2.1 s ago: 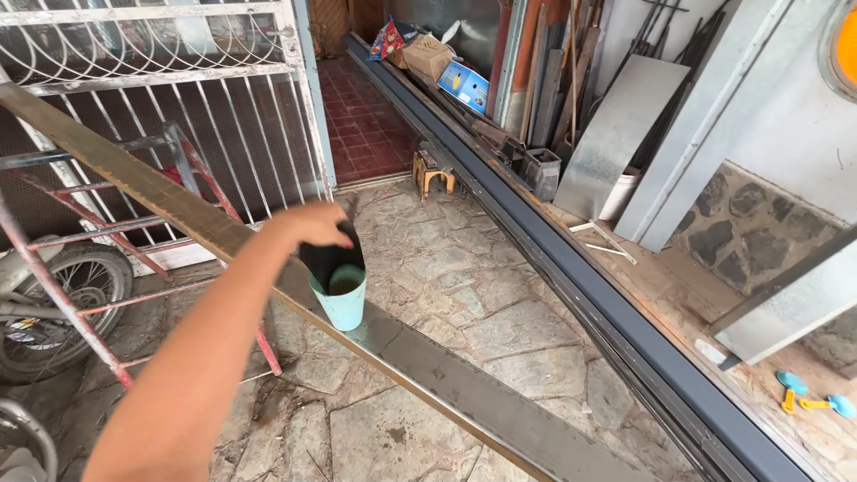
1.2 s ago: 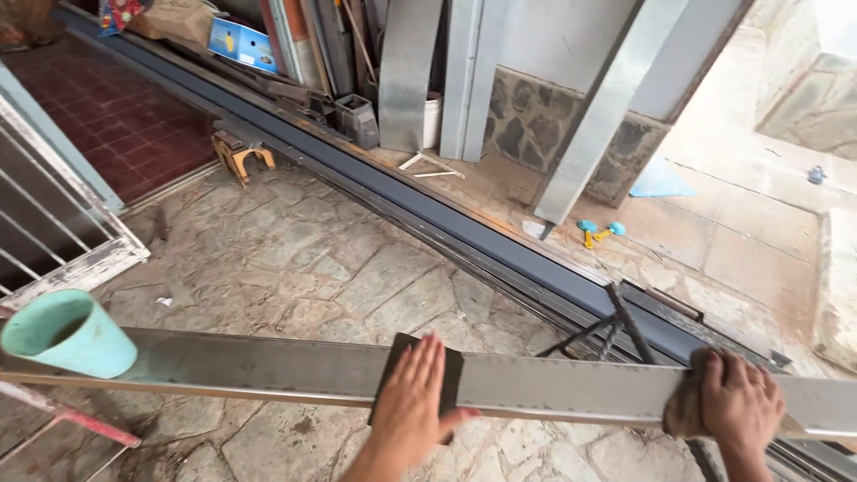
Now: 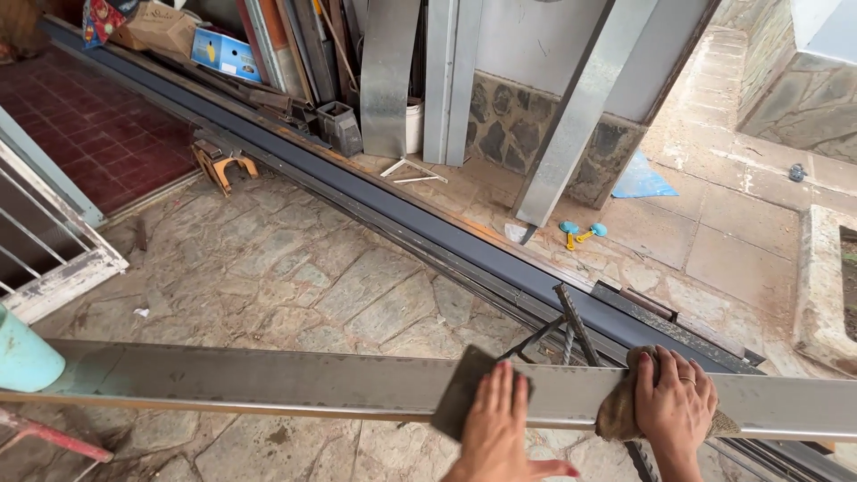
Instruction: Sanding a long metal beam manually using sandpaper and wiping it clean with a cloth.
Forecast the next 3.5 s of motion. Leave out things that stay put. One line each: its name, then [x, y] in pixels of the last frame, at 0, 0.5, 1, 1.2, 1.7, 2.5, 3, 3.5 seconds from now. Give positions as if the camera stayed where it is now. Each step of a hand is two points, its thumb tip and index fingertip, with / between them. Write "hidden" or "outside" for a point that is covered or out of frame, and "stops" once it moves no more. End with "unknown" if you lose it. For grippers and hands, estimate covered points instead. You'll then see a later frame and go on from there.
dark sandpaper sheet: [479, 396] [574, 420] [505, 422] [459, 387] [489, 390] [428, 383] [541, 431] [525, 417]
left hand: [574, 467]/[520, 373] [624, 478]/[593, 391] [575, 476]/[522, 380] [548, 435]/[487, 353] [569, 445]/[499, 354] [507, 426]/[437, 352] [569, 452]/[539, 387] [585, 470]/[539, 378]
right hand: [647, 357]/[662, 348] [653, 353]/[664, 349] [651, 354]/[659, 348] [648, 355]/[656, 350] [646, 355]/[658, 350] [644, 356]/[657, 352] [644, 361]/[658, 360] [639, 359]/[654, 365]

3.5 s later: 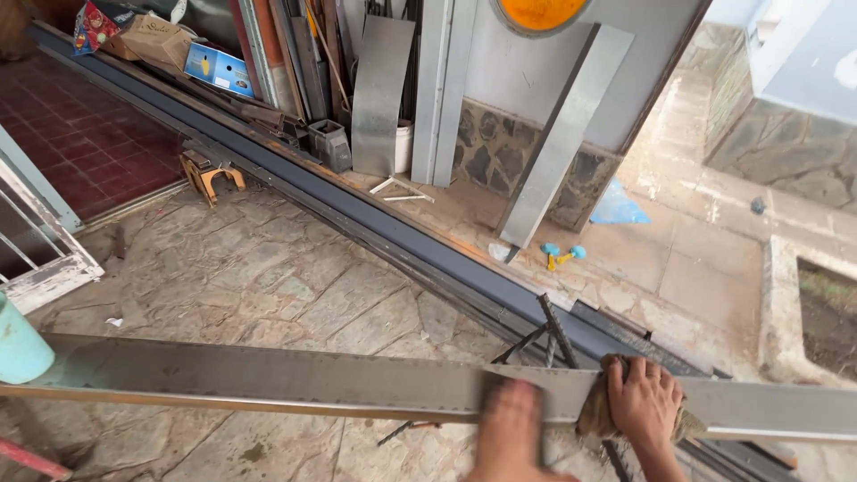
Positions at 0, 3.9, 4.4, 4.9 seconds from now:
dark sandpaper sheet: [510, 415] [206, 355] [304, 386] [282, 411]
olive-brown cloth rag: [613, 403] hidden hidden [601, 383]
left hand: [567, 463]/[524, 379] [275, 380]/[216, 337] [355, 420]/[317, 351] [304, 413]/[314, 383]

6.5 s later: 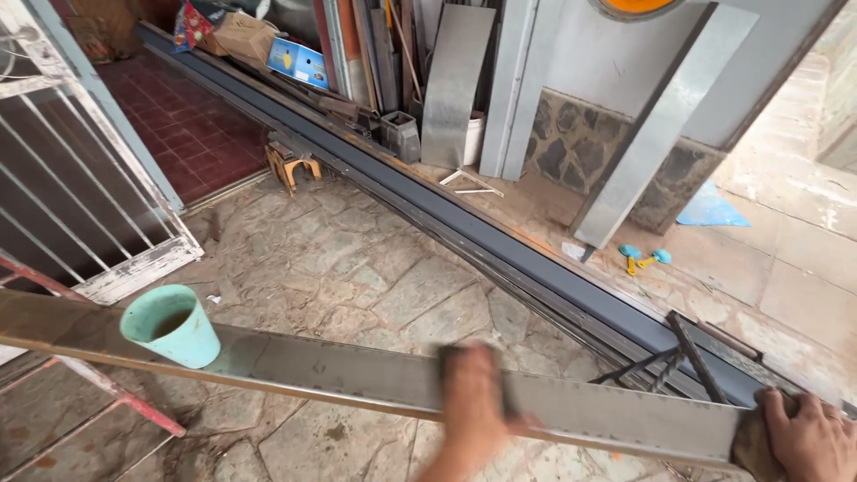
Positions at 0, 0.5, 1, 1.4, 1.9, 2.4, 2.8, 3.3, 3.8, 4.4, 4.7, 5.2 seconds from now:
dark sandpaper sheet: [473, 382] [520, 429] [570, 452] [627, 451] [605, 453] [647, 436] [634, 444] [467, 398] [600, 406] [504, 378] [594, 421] [524, 407]
olive-brown cloth rag: [765, 436] [767, 440] [781, 447] [782, 445] [782, 444] [796, 445] [795, 446] [793, 445] [793, 446] [795, 447] [787, 449] [786, 448]
left hand: [541, 421]/[487, 345] [566, 452]/[546, 396] [591, 462]/[600, 424] outside/[647, 417] [609, 478]/[641, 420] outside/[678, 401] [654, 450]/[665, 417] [548, 384]/[486, 344] [672, 411]/[641, 368] [582, 357]/[522, 324] [703, 440]/[618, 368] [578, 398]/[543, 354]
right hand: [768, 386]/[792, 399] [768, 384]/[795, 399] [781, 390]/[802, 408] [782, 392]/[799, 408] [784, 393]/[797, 405] [796, 396]/[805, 408] [795, 398]/[803, 411] [794, 394]/[799, 405] [797, 396]/[800, 403] [796, 396]/[800, 407] [788, 395]/[798, 406] [789, 396]/[803, 411]

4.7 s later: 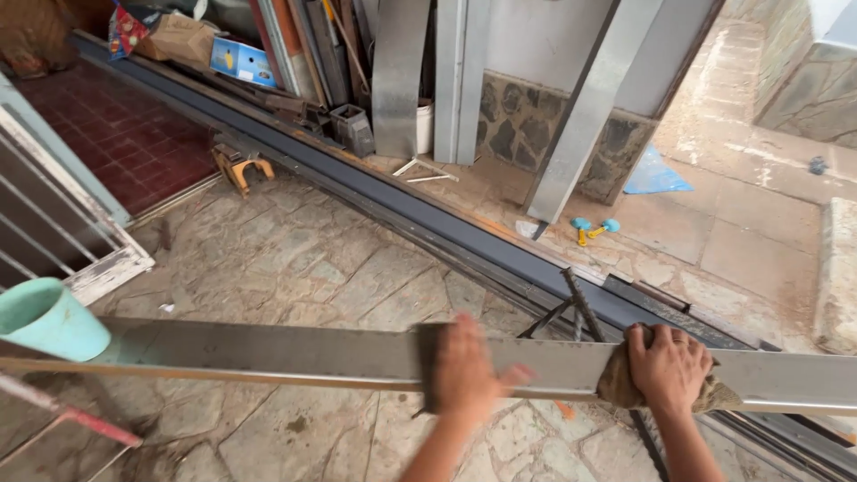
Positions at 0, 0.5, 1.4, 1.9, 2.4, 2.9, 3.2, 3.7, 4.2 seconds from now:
dark sandpaper sheet: [447, 366] [393, 363] [185, 365] [181, 354] [197, 348] [206, 357] [388, 357] [425, 354] [447, 366]
olive-brown cloth rag: [639, 374] [641, 374] [630, 359] [600, 351] [607, 345] [628, 354] [619, 352] [624, 361] [626, 360]
left hand: [534, 369]/[475, 316] [440, 348]/[413, 313] [274, 331]/[224, 311] [243, 324]/[212, 300] [258, 327]/[233, 299] [279, 328]/[241, 311] [442, 360]/[412, 314] [490, 368]/[434, 308] [490, 369]/[462, 325]
right hand: [634, 324]/[652, 335] [638, 325]/[659, 339] [640, 320]/[626, 336] [600, 346]/[610, 321] [589, 335]/[587, 321] [637, 319]/[645, 321] [621, 336]/[633, 327] [638, 316]/[648, 316] [632, 314]/[647, 318]

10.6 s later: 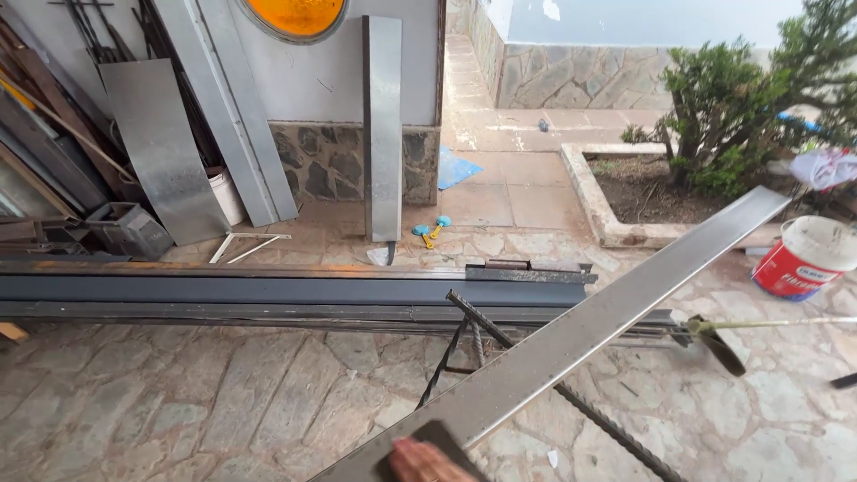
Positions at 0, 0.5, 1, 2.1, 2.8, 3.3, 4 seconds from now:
dark sandpaper sheet: [431, 455] [417, 465] [421, 463] [452, 426] outside [456, 463] outside
right hand: outside/[390, 451] outside/[382, 450] outside/[387, 432] [382, 438]/[445, 386] outside outside/[445, 426] outside

